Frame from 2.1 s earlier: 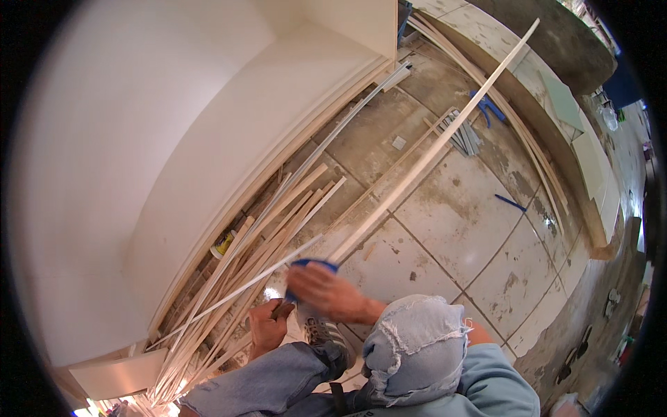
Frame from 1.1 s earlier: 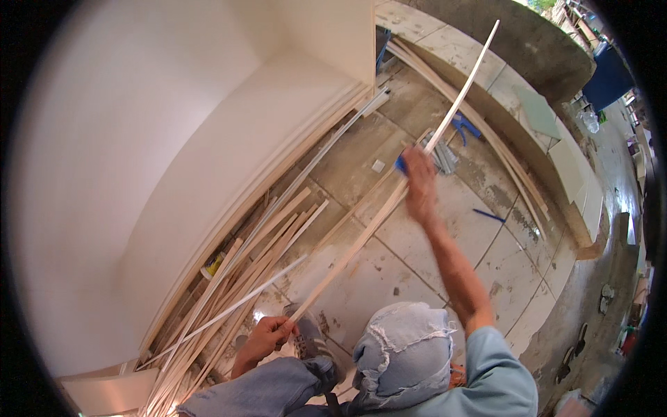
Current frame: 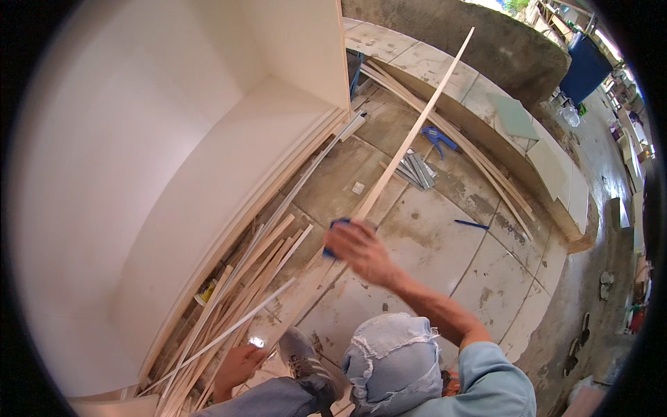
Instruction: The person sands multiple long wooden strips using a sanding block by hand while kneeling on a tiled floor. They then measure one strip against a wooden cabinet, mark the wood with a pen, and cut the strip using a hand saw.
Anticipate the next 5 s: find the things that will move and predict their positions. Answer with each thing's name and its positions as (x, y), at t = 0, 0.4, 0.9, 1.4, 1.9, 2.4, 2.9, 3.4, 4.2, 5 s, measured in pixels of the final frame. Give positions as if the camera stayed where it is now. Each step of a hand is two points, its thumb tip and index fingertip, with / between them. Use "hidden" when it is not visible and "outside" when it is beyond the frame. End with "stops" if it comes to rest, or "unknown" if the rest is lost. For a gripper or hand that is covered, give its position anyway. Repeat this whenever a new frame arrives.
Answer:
blue sanding block: (342, 236) (373, 195) (398, 162) (328, 262) (284, 309) (296, 279) (360, 201) (354, 208) (325, 239) (292, 269)
long wooden strip: (361, 216) (366, 220) (372, 216) (359, 233) (356, 223) (352, 220) (351, 234) (345, 231) (318, 255) (298, 261)
left hand: (264, 351)/(261, 357) (258, 364)/(254, 366) (267, 359)/(262, 360) (278, 353)/(270, 349) (275, 343)/(265, 345) (274, 339)/(263, 344) (282, 332)/(270, 339) (262, 334)/(262, 338) (238, 341)/(247, 343) (233, 330)/(240, 327)
right hand: (347, 256)/(330, 239) (374, 216)/(362, 196) (402, 179)/(390, 160) (331, 278)/(314, 261) (292, 321)/(269, 306) (303, 293)/(287, 275) (367, 216)/(354, 199) (356, 227)/(338, 208) (331, 257)/(306, 239) (295, 284)/(278, 270)

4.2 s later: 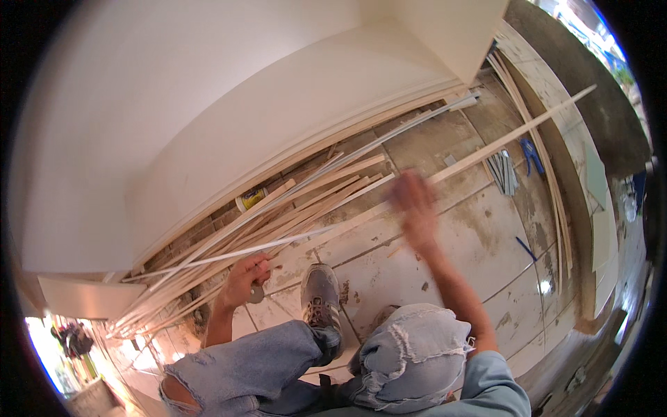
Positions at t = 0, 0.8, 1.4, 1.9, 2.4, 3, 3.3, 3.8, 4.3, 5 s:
blue sanding block: (403, 192) (361, 208) (358, 189) (422, 164) (448, 153) (320, 216) (304, 219) (350, 184) (368, 183) (277, 228)
long wooden strip: (391, 205) (373, 203) (373, 192) (378, 201) (378, 202) (354, 204) (347, 203) (343, 197) stops
left hand: (267, 262)/(275, 267) (268, 248)/(276, 248) (263, 247)/(269, 249) (262, 247)/(270, 250) (268, 247)/(276, 251) (245, 258)/(256, 256) (251, 263)/(252, 256) (250, 254)/(252, 252) (254, 258)/(252, 254) (250, 251)/(249, 245)
right hand: (400, 212)/(387, 184) (355, 225)/(348, 203) (362, 211)/(348, 189) (404, 187)/(396, 166) (433, 178)/(421, 157) (301, 235)/(295, 224) (287, 253)/(275, 233) (344, 216)/(322, 192) (351, 209)/(337, 188) (290, 255)/(265, 236)

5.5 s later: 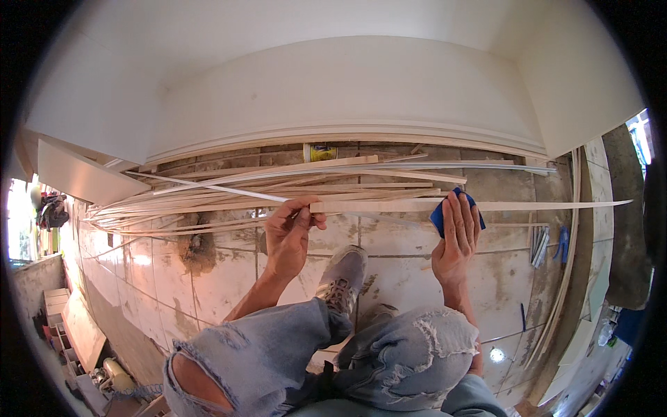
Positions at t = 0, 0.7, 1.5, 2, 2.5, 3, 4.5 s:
blue sanding block: (456, 214) (489, 199) (486, 203) (430, 198) (380, 199) (540, 202) (330, 211)
long wooden strip: (419, 205) (430, 207) (426, 210) (431, 205) (453, 201) (457, 208) (431, 207)
left hand: (308, 212)/(313, 198) (306, 214)/(310, 200) (314, 215)/(311, 205) (310, 213)/(298, 196) (301, 213)/(303, 201) (311, 219)/(313, 210) (304, 218)/(286, 191)
right hand: (452, 228)/(446, 198) (478, 209)/(478, 188) (473, 216)/(466, 191) (427, 215)/(421, 190) (374, 220)/(373, 192) (528, 213)/(533, 193) (316, 241)/(311, 210)

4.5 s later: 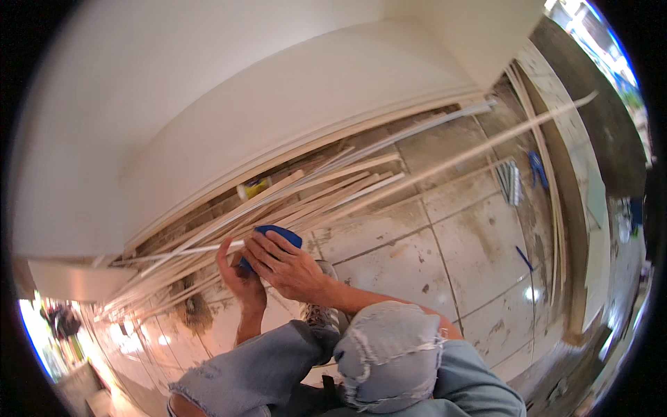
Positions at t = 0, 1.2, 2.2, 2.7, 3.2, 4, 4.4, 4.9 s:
blue sanding block: (273, 242) (524, 177) (440, 293) (440, 300) (441, 299) (453, 294) stops
long wooden strip: (370, 198) (408, 169) (409, 177) (406, 178) (364, 198) (428, 224) stops
thin white trim strip: (203, 249) (203, 249) (203, 249) (203, 249) (203, 249) (203, 249) (234, 239) (254, 226)
left hand: (255, 256)/(229, 238) (178, 271)/(176, 262) (176, 267)/(173, 258) (237, 251)/(233, 234) (313, 234)/(311, 220) (285, 299)/(281, 286) (248, 254)/(243, 242) (243, 251)/(244, 242)
right hand: (272, 273)/(255, 247) (517, 194)/(522, 175) (416, 315)/(432, 298) (423, 312)/(440, 295) (431, 306)/(444, 293) (446, 305)/(455, 293) stops

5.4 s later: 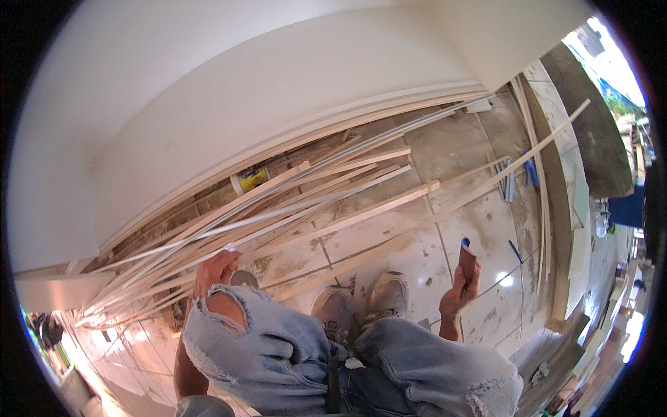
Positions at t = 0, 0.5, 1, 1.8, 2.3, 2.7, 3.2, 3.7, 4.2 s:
blue sanding block: (467, 257) (322, 228) (367, 206) (421, 164) (385, 201) (342, 228) (344, 217) (358, 212) (346, 212)
shorter wooden strip: (279, 245) (332, 218) (338, 217) (326, 211) (338, 227) (340, 231) (339, 219) stops
left hand: (233, 264)/(237, 254) (286, 252)/(286, 236) (303, 246)/(305, 231) (289, 240)/(288, 225) (300, 247)/(299, 243) (306, 246)/(302, 252) (296, 242)/(298, 234) (294, 244)/(296, 231) (294, 241)/(292, 231)
right hand: (461, 269)/(462, 259) (329, 252)/(315, 220) (369, 226)/(362, 198) (413, 184)/(411, 163) (382, 207)/(379, 182) (352, 233)/(342, 212) (347, 231)/(339, 209) (374, 219)/(368, 195) (356, 223)/(348, 200)

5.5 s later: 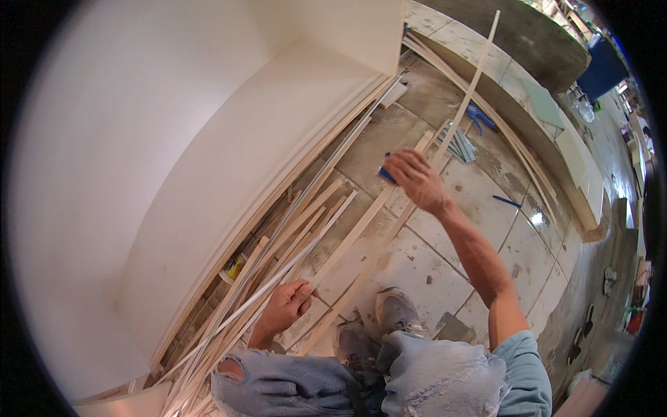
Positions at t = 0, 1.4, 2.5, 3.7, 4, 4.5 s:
blue sanding block: (391, 169) (359, 202) (312, 250) (367, 184) (333, 242) (361, 199)
shorter wooden strip: (328, 266) (353, 235) (341, 228) (352, 205) (360, 223) (365, 206)
left hand: (308, 286)/(313, 294) (298, 309)/(290, 316) (298, 293)/(287, 292) (272, 321)/(263, 314) (279, 323)/(274, 325) (276, 316)/(275, 327)
right hand: (399, 178)/(390, 163) (370, 223)/(351, 201) (323, 259)/(301, 246) (360, 209)/(347, 200) (334, 260)/(317, 244) (359, 214)/(349, 190)

